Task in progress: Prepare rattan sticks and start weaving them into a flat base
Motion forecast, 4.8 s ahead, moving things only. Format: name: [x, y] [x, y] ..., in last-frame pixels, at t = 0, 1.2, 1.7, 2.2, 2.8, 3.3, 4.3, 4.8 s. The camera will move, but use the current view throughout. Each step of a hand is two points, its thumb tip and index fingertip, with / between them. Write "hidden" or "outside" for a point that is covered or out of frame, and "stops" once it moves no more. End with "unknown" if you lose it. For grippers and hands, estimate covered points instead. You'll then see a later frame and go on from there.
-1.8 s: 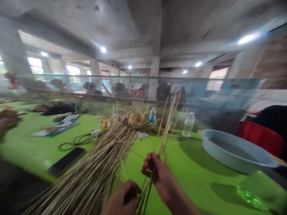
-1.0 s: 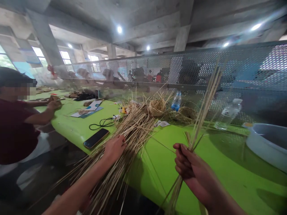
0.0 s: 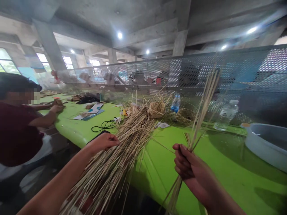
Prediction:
bundle of rattan sticks: [192, 143] [187, 144] [183, 142] [189, 147] [183, 145] [187, 147] [186, 144] [192, 140]
left hand: [122, 143]/[117, 146] [150, 123]/[144, 122] [162, 131]/[158, 132] unknown
right hand: [180, 145]/[174, 149] [175, 145]/[167, 145] [174, 144]/[168, 145] [179, 147]/[171, 146] [173, 146]/[167, 146] [176, 147]/[170, 147] [177, 146]/[167, 146] [185, 142]/[169, 140]

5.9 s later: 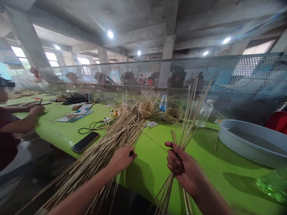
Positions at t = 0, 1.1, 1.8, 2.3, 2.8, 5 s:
bundle of rattan sticks: [182, 148] [165, 140] [174, 136] [176, 143] [169, 143] [185, 136]
right hand: [173, 144]/[166, 145] [155, 144]/[144, 144] [163, 142]/[152, 147] [163, 146]/[157, 148] [157, 146]/[153, 149] [171, 146]/[159, 149]

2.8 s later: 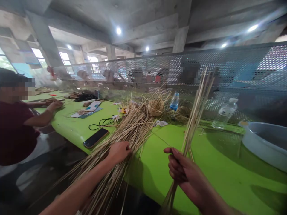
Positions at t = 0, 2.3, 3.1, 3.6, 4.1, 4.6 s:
bundle of rattan sticks: [186, 146] [208, 140] [225, 138] [241, 141] [233, 161] [230, 157]
left hand: [131, 149]/[128, 151] [193, 152]/[179, 138] [217, 154]/[201, 156] [256, 151]/[233, 156] [241, 168]/[231, 180] [236, 162]/[230, 170]
right hand: [172, 149]/[166, 152] [192, 151]/[174, 152] [255, 141]/[227, 124] [257, 133]/[227, 127] outside/[282, 126] [283, 138]/[246, 130]

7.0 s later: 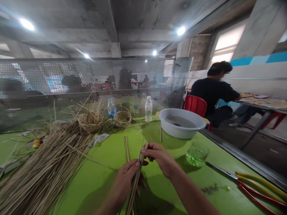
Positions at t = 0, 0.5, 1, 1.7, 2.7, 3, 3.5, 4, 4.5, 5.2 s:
bundle of rattan sticks: [136, 175] [139, 172] [138, 167] [137, 167] [136, 174] [135, 174] [137, 174] [138, 172] stops
left hand: [141, 160]/[146, 164] [143, 162]/[147, 169] [143, 160]/[145, 162] [143, 160]/[142, 163] [141, 159]/[140, 167] [141, 157]/[139, 165] [141, 158]/[141, 166] stops
right hand: [141, 151]/[144, 154] [144, 145]/[146, 149] [149, 138]/[145, 133] [146, 141]/[143, 139] [142, 148]/[145, 153] [140, 150]/[143, 154] [141, 151]/[144, 154] [143, 148]/[145, 152] stops

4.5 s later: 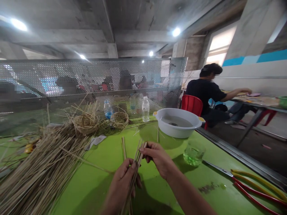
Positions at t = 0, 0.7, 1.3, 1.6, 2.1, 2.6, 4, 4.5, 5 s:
bundle of rattan sticks: [134, 174] [134, 173] [136, 172] [137, 171] [136, 172] [137, 172] [128, 174] stops
left hand: [139, 162]/[137, 169] [139, 161]/[137, 170] [140, 163]/[139, 173] [140, 164]/[139, 174] [140, 164]/[140, 170] [141, 165]/[141, 170] [135, 160]/[139, 165] stops
right hand: [139, 149]/[142, 153] [139, 149]/[143, 153] [143, 145]/[145, 149] [142, 145]/[143, 148] [141, 147]/[142, 150] [141, 147]/[144, 150] [139, 148]/[133, 144] stops

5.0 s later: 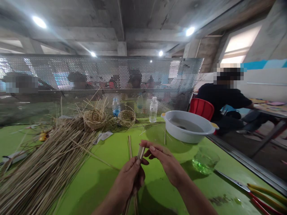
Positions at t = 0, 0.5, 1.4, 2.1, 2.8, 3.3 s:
left hand: [142, 158]/[146, 164] [144, 159]/[147, 165] [147, 160]/[149, 168] [147, 161]/[150, 169] [146, 160]/[148, 168] [144, 158]/[147, 165]
right hand: [150, 147]/[142, 143] [148, 147]/[144, 145] [145, 154]/[147, 157] [146, 154]/[148, 157] [151, 145]/[144, 143] [150, 146]/[141, 145]

